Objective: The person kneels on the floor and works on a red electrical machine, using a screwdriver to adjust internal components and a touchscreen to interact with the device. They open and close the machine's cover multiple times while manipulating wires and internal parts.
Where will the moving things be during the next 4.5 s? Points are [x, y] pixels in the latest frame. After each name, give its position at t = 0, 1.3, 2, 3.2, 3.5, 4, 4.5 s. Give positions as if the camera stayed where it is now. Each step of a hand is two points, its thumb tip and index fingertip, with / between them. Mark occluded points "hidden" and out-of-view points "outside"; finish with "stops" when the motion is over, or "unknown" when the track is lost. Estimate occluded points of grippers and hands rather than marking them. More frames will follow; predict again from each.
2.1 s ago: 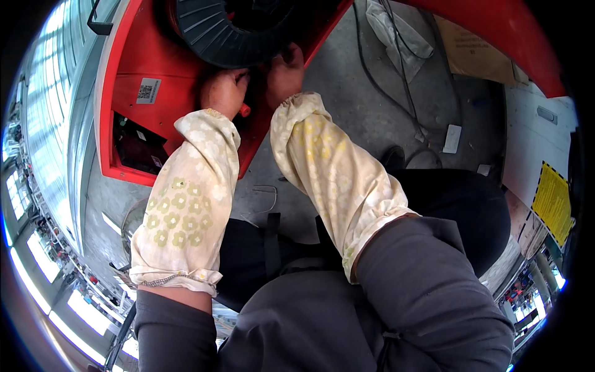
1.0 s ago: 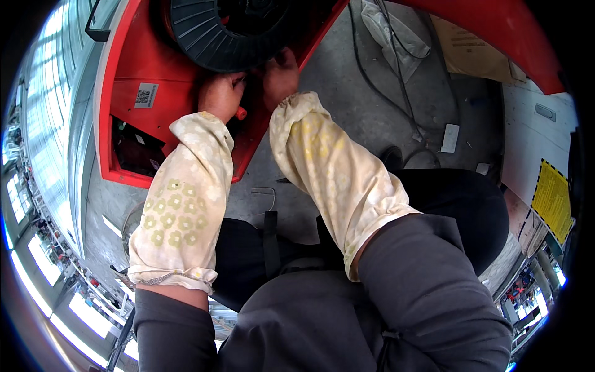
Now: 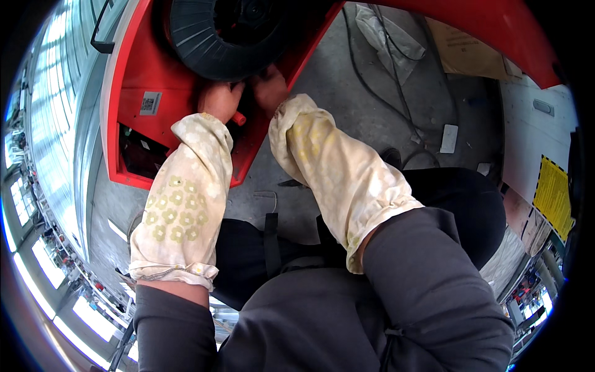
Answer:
black spool of copper wire: [236, 26] [243, 23] [243, 28] [252, 40] [251, 40] [265, 34] [280, 30]
left hand: [240, 85]/[239, 77] [206, 111]/[202, 110] [255, 153]/[251, 137] [265, 145]/[250, 133] [264, 146]/[247, 133] [260, 147]/[251, 137] [269, 147]/[253, 131]
right hand: [250, 69]/[252, 58] [258, 61]/[260, 53] [244, 72]/[245, 69] [253, 61]/[255, 54] [249, 64]/[250, 58] [261, 55]/[259, 47] [255, 68]/[254, 59]

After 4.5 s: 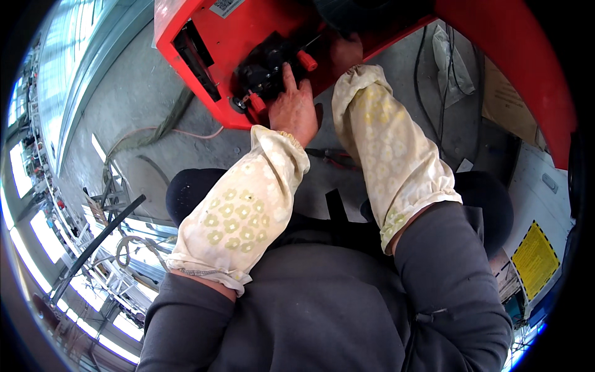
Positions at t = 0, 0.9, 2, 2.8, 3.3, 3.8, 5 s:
thin welding wire end: [313, 41] [320, 40] [323, 40] [325, 39] [320, 40] [328, 37] hidden
black spool of copper wire: [364, 9] outside outside outside outside outside outside
left hand: [312, 108]/[303, 86] [298, 112]/[286, 99] [291, 113]/[285, 99] [287, 113]/[283, 103] [290, 115]/[281, 97] [292, 112]/[286, 99] [299, 107]/[292, 89]
right hand: [325, 31]/[327, 22] [327, 41]/[325, 32] [338, 42]/[334, 29] [341, 39]/[339, 26] [331, 31]/[330, 26] [340, 37]/[337, 25] [339, 43]/[337, 27]

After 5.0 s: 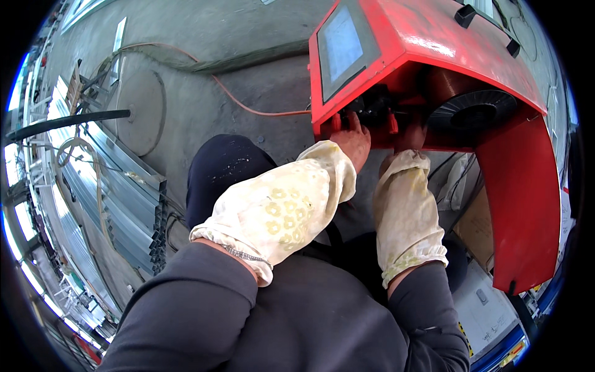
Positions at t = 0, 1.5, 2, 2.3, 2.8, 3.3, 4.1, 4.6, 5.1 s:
red tension knob: [392, 123] [392, 123] [392, 123] [392, 123] [389, 120] [383, 115] [386, 99] stops
thin welding wire end: hidden hidden [394, 111] [395, 112] [391, 109] [392, 109] [390, 109] [407, 114] [407, 114]
left hand: [352, 146]/[355, 129] [348, 142]/[349, 132] [370, 140]/[366, 123] [371, 139]/[376, 115] [383, 123]/[390, 93] [380, 119]/[383, 87] [360, 131]/[363, 91] [342, 144]/[332, 122] [341, 138]/[345, 119]
right hand: [402, 120]/[409, 108] [401, 124]/[412, 116] [408, 112]/[408, 109] [404, 111]/[403, 109] [400, 108]/[399, 106] [400, 108]/[398, 107] [400, 105]/[395, 104] [365, 115]/[370, 104] [337, 123]/[338, 104]

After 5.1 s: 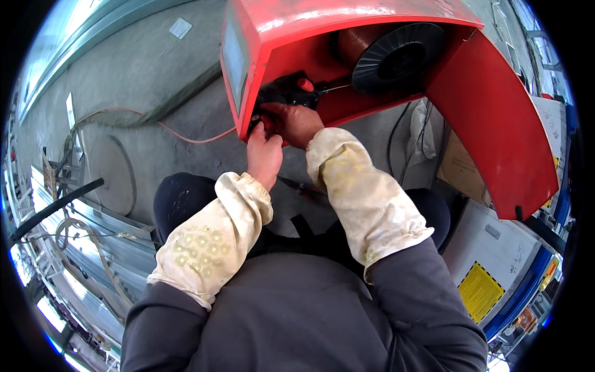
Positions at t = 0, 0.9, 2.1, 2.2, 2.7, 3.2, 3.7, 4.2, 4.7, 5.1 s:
left hand: [278, 137]/[277, 118] [228, 147]/[230, 139] [230, 138]/[222, 121] [250, 135]/[228, 114] [252, 116]/[241, 103] [248, 116]/[239, 100] [247, 116]/[238, 100] [273, 141]/[264, 135] [265, 116]/[271, 120] [269, 118]/[274, 122]
right hand: [270, 125]/[268, 106] [271, 126]/[263, 106] [266, 113]/[263, 99] [269, 115]/[265, 99] [265, 113]/[264, 103] [262, 124]/[269, 94] [261, 124]/[263, 95] [262, 124]/[259, 95] [274, 117]/[261, 98] [280, 125]/[271, 103]

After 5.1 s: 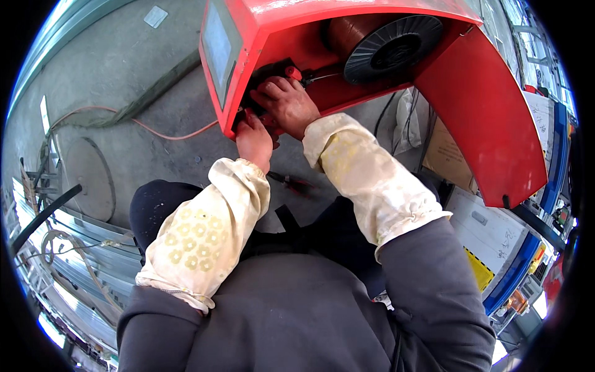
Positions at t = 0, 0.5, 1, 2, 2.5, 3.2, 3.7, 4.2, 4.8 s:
red tension knob: [261, 118] [250, 113] [250, 113] [249, 111] [249, 115] [250, 116] [253, 112] [251, 112] [248, 111]
left hand: [252, 110]/[257, 113] [265, 119]/[257, 120] [264, 146]/[242, 115] [255, 47]/outside [252, 126]/[258, 126] [250, 116]/[260, 119] [243, 103]/[257, 118] [235, 94]/[254, 100] [252, 104]/[256, 118]
right hand: [264, 117]/[254, 94] [260, 116]/[252, 95] [250, 114]/[254, 102] [247, 114]/[252, 97] [252, 116]/[246, 88] [265, 109]/[244, 87] [259, 115]/[242, 87] [251, 124]/[237, 86] [253, 124]/[243, 82]

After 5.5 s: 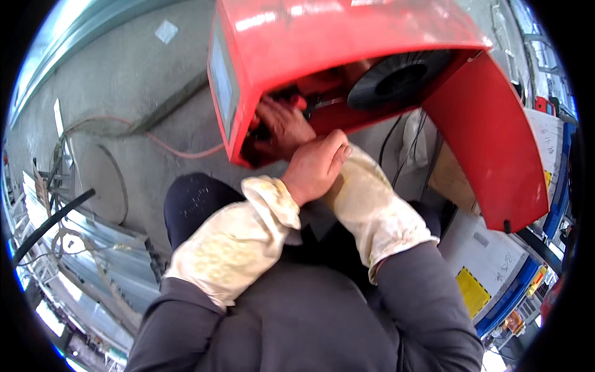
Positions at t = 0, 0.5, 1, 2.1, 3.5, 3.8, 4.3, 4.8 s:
black spool of copper wire: [400, 81] [400, 81] [400, 81] [400, 81] [400, 81] [400, 81] [397, 75] [496, 97]
left hand: [346, 142]/[342, 140] [304, 196]/[294, 191] [207, 129]/[210, 118] [228, 118]/[229, 105] [241, 125]/[224, 102] [242, 141]/[222, 104] [235, 140]/[214, 101] [220, 137]/[208, 92]
right hand: [261, 137]/[255, 99] [267, 126]/[265, 109] [281, 123]/[278, 108] [274, 117]/[272, 96] [264, 121]/[259, 101] [266, 134]/[264, 109] [381, 109]/[378, 103] [406, 125]/[394, 79]

